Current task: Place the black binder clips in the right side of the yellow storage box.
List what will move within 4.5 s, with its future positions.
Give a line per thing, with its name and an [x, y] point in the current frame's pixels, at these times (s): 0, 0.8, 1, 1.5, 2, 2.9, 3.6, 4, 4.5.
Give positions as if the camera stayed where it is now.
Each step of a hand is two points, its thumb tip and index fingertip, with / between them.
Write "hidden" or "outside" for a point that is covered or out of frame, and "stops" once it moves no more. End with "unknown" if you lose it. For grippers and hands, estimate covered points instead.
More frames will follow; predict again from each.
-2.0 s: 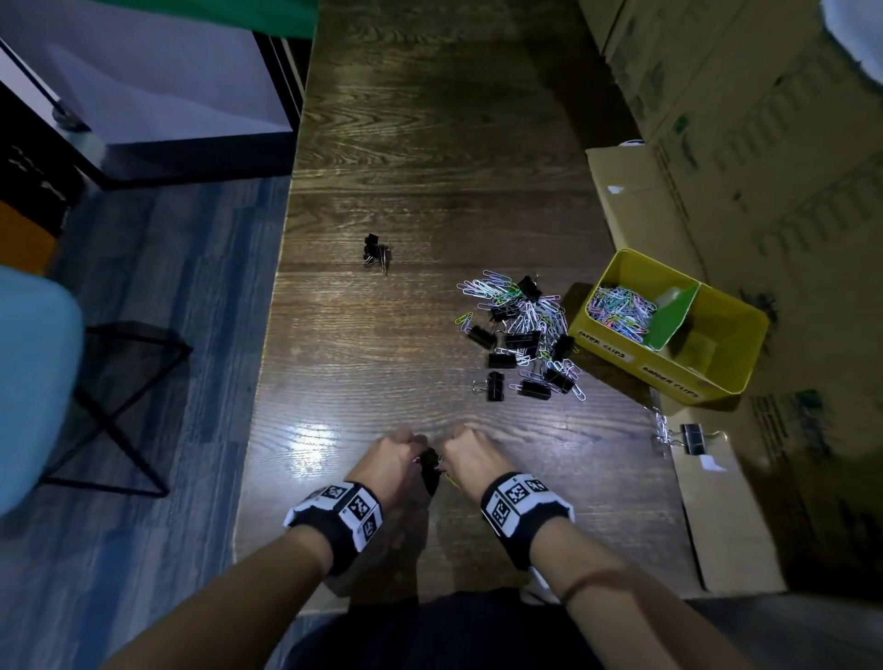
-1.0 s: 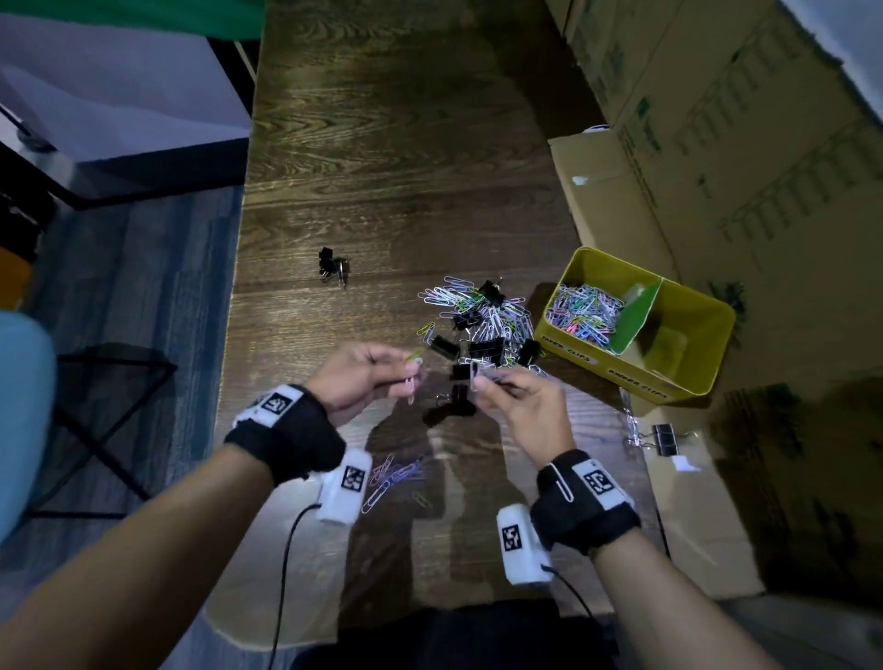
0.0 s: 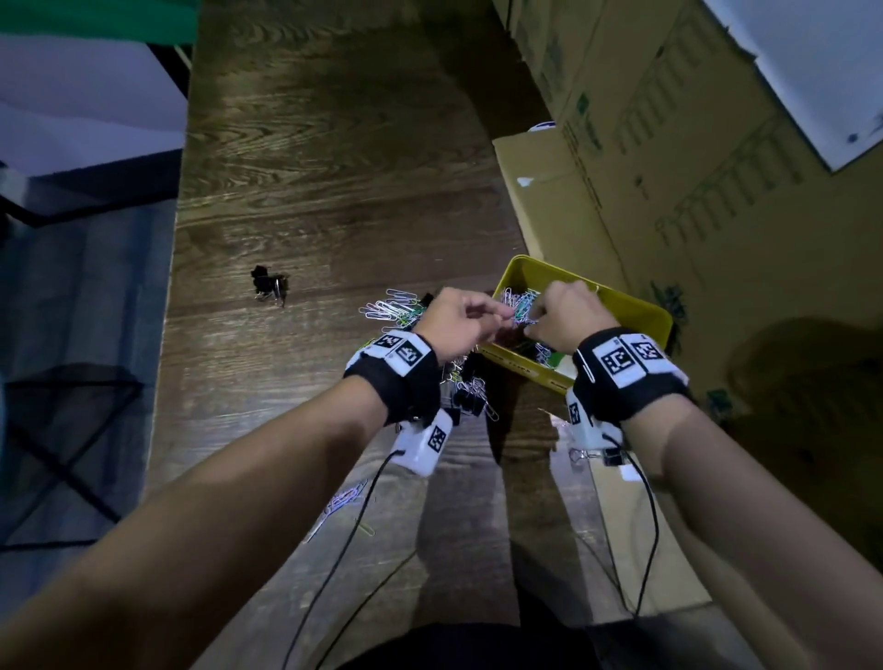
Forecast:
small bunch of colored paper clips: [341, 503] [345, 495] [354, 491] [354, 491] [342, 500] [332, 468] [360, 452] [349, 455] [357, 447]
left hand: [498, 323]/[511, 319] [326, 528]/[326, 491] [329, 516]/[341, 489] [327, 511]/[340, 480] [322, 508]/[329, 501] [283, 498]/[281, 497] [326, 447]/[316, 438] [300, 449]/[298, 455] [350, 455]/[351, 437]
right hand: [524, 331]/[532, 317] [358, 536]/[357, 476] [365, 510]/[365, 503] [374, 510]/[365, 489] [369, 517]/[364, 505] [386, 474]/[382, 480] [367, 455]/[374, 478] [366, 464]/[353, 453] [369, 506]/[370, 501]

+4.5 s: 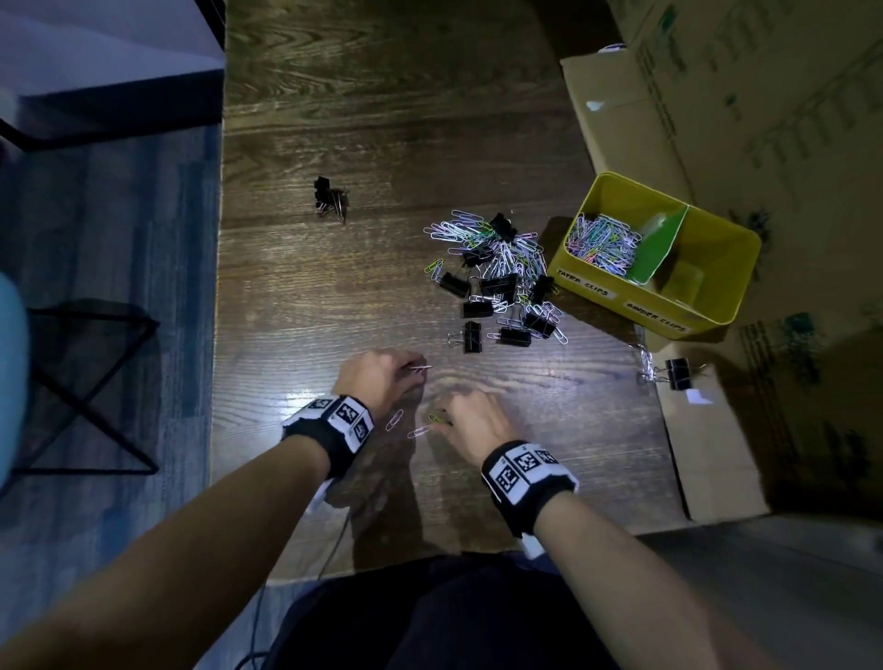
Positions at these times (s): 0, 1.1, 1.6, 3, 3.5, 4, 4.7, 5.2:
black binder clip: [477, 256] [477, 256] [477, 256] [477, 256] [477, 256] [477, 256] [480, 252] [453, 209]
black binder clip: [472, 337] [472, 337] [472, 337] [479, 331] [476, 338] [459, 346] [433, 339] [413, 333]
black binder clip: [477, 308] [477, 308] [477, 308] [481, 305] hidden hidden hidden [403, 302]
black binder clip: [538, 323] [538, 323] [538, 323] [550, 314] hidden hidden hidden [656, 321]
small bunch of colored paper clips: [418, 369] [394, 418] [412, 427] hidden hidden hidden hidden hidden
left hand: [422, 370]/[419, 355] [392, 400]/[379, 412] [404, 421]/[393, 419] [493, 334]/[489, 301] [485, 357]/[481, 320] [470, 355]/[461, 329] [485, 264]/[487, 233] [447, 193]/[441, 202]
right hand: [440, 420]/[439, 417] [413, 442]/[414, 427] [431, 429]/[423, 438] [540, 320]/[532, 297] [512, 355]/[516, 322] [525, 335]/[528, 323] [575, 316]/[576, 304] [550, 306]/[536, 285]

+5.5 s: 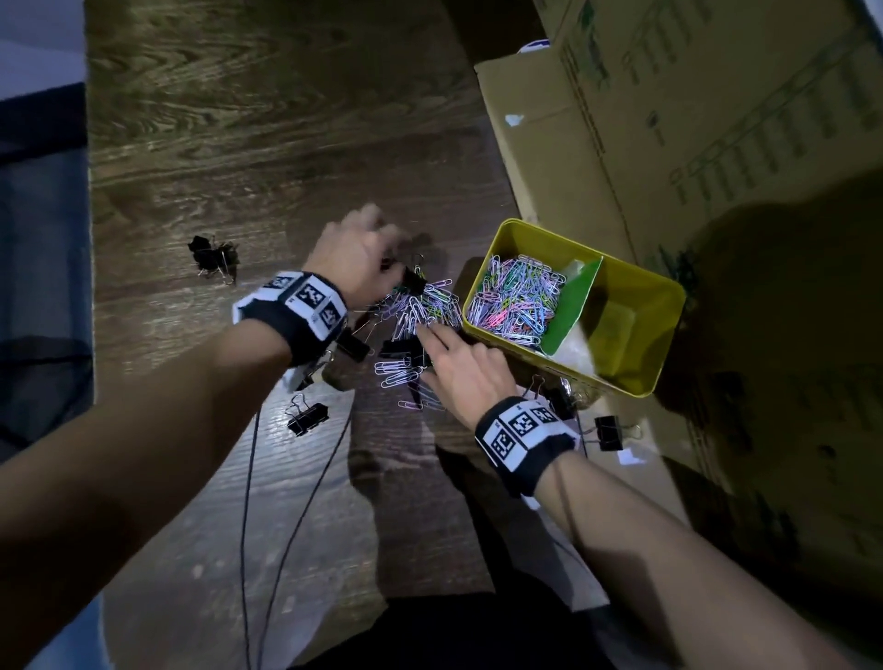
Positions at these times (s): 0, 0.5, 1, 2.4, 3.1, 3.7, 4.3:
black binder clip: [411, 280] [407, 239] [414, 213] stops
black binder clip: [400, 348] [400, 348] [400, 348] [323, 351] [308, 366] hidden hidden
black binder clip: [449, 346] [451, 348] [454, 350] [531, 409] hidden hidden hidden
left hand: [397, 268]/[399, 237] [418, 246]/[413, 229] [372, 349]/[365, 337] [325, 353]/[320, 352] [319, 379]/[300, 384] [310, 350]/[304, 327] [343, 285]/[361, 242]
right hand: [427, 366]/[421, 319] [437, 366]/[427, 359] [539, 417]/[528, 399] [551, 452]/[540, 431] [445, 414]/[444, 405] [467, 412]/[469, 387] [470, 385]/[482, 334]

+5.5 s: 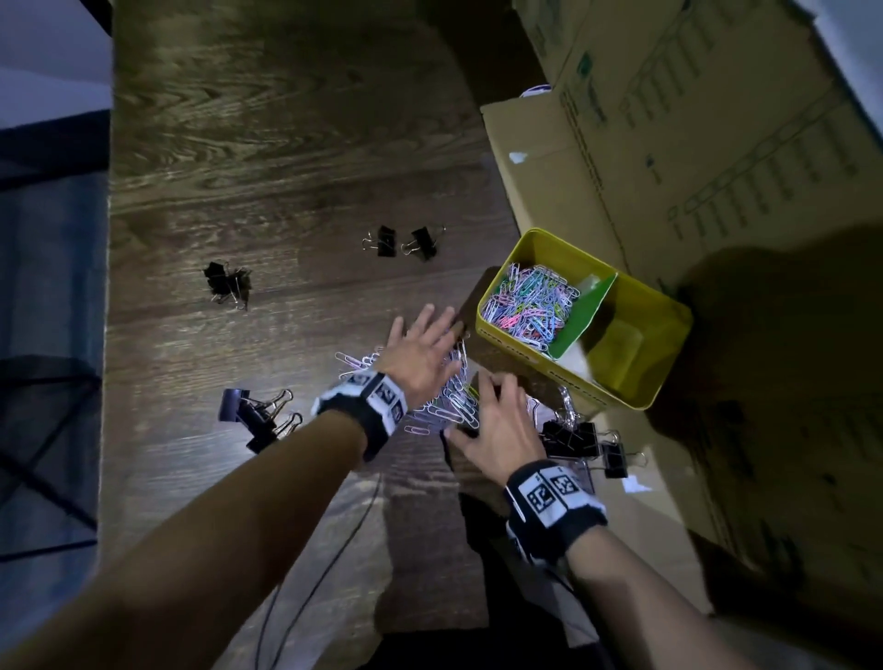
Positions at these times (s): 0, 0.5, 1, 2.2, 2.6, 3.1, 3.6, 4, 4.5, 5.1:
large bunch of colored paper clips: [444, 387] [425, 395] [416, 410] [552, 266] [534, 290] [539, 298] hidden hidden hidden hidden
handful of colored paper clips: hidden hidden hidden [461, 440] [461, 440] [436, 436] [404, 447] [403, 450] [402, 450] [366, 402]
left hand: [459, 360]/[460, 320] [409, 388]/[392, 357] [394, 419]/[397, 398] [537, 291]/[538, 279] [481, 278]/[501, 274] [436, 403]/[451, 363] [411, 467]/[399, 388] [390, 459]/[410, 422] [393, 442]/[397, 425] [365, 405]/[368, 392]
right hand: [445, 428]/[481, 370] [423, 435]/[465, 350] [430, 424]/[440, 388] [539, 287]/[565, 254] [536, 290]/[552, 268] [477, 341]/[475, 323] [411, 478]/[445, 394] [431, 451]/[418, 435] [421, 456]/[418, 430] [436, 426]/[448, 399]

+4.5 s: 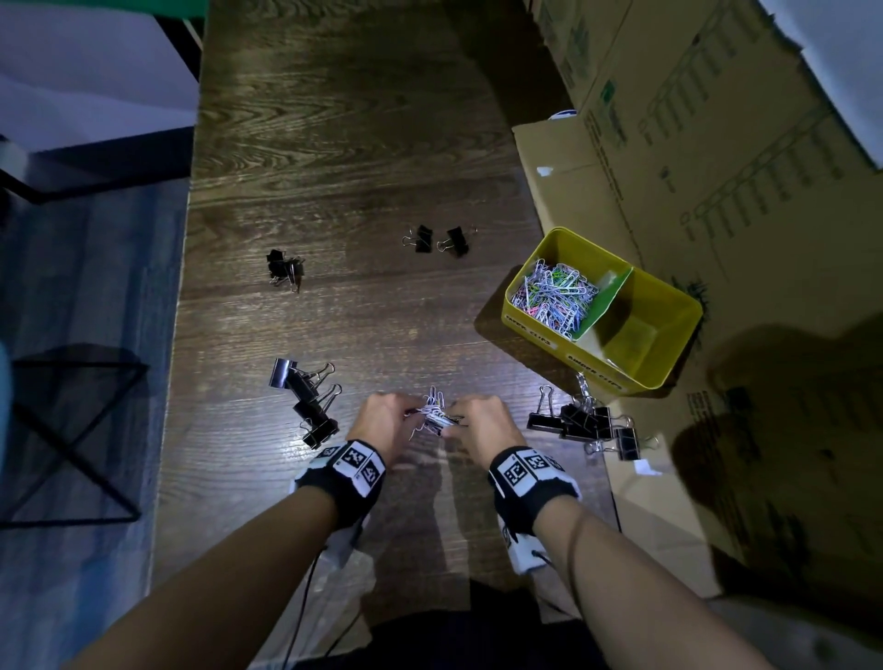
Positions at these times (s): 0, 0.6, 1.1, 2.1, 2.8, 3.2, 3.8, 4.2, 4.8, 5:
handful of colored paper clips: [433, 413] [406, 364] [575, 268] [554, 294] hidden hidden hidden hidden hidden hidden
small bunch of paper clips: hidden [438, 413] [438, 413] [438, 413] [437, 417] [437, 429] hidden hidden [443, 432] [432, 419]
left hand: [423, 413]/[427, 400] [401, 375]/[404, 363] [560, 271]/[561, 258] [385, 416]/[394, 400] [418, 441]/[447, 397] [425, 452]/[436, 413] [418, 438]/[431, 419] [416, 435]/[416, 435] [420, 429]/[422, 413] [415, 417]/[413, 410]
right hand: [447, 429]/[445, 407] [464, 395]/[475, 374] [575, 298]/[595, 278] [475, 415]/[475, 406] [460, 434]/[452, 421] [458, 438]/[455, 426] [453, 434]/[445, 425] [453, 441]/[447, 432] [450, 441]/[461, 445] [456, 438]/[452, 444]

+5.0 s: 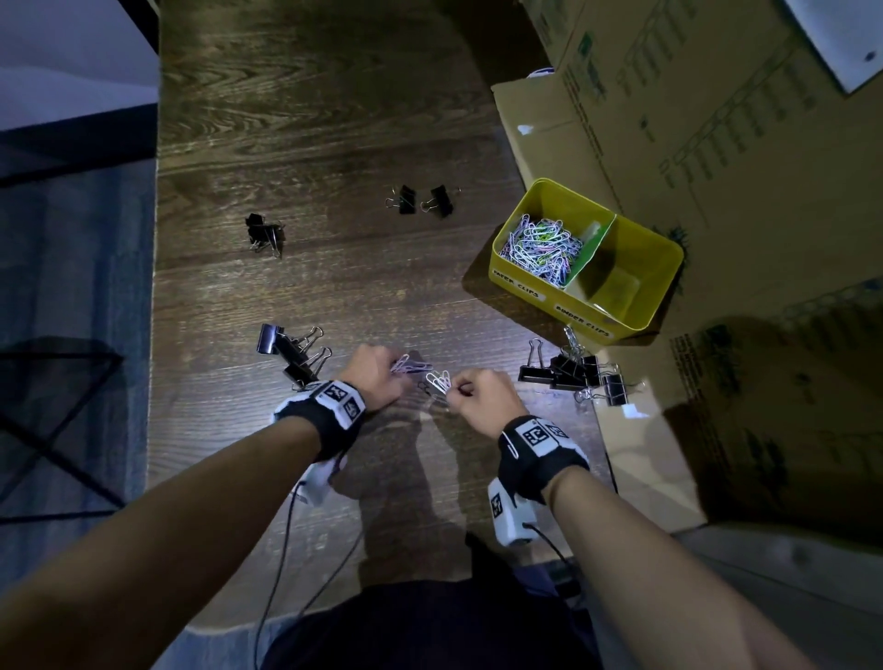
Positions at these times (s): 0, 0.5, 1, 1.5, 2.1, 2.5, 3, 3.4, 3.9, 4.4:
black binder clip: [586, 370] [586, 370] [586, 370] [586, 370] [586, 370] [586, 370] [586, 370] [586, 370] [586, 370] [555, 362]
small bunch of paper clips: [425, 374] [387, 377] [379, 378] [428, 376] [409, 377] [409, 365] [496, 244] [543, 245] stops
left hand: [407, 375]/[405, 369] [382, 373]/[391, 383] [385, 346]/[391, 365] [433, 380]/[421, 364] [406, 382]/[404, 392] [420, 352]/[419, 360] [510, 218]/[523, 235] [550, 177]/[543, 207] [430, 287]/[439, 278] [319, 365]/[299, 339]
right hand: [449, 392]/[446, 398] [465, 388]/[457, 392] [455, 353]/[462, 377] [447, 398]/[454, 393] [466, 388]/[458, 393] [526, 350]/[540, 367] [581, 227]/[578, 224] [591, 155]/[565, 199] [663, 300]/[662, 293] [573, 354]/[598, 345]

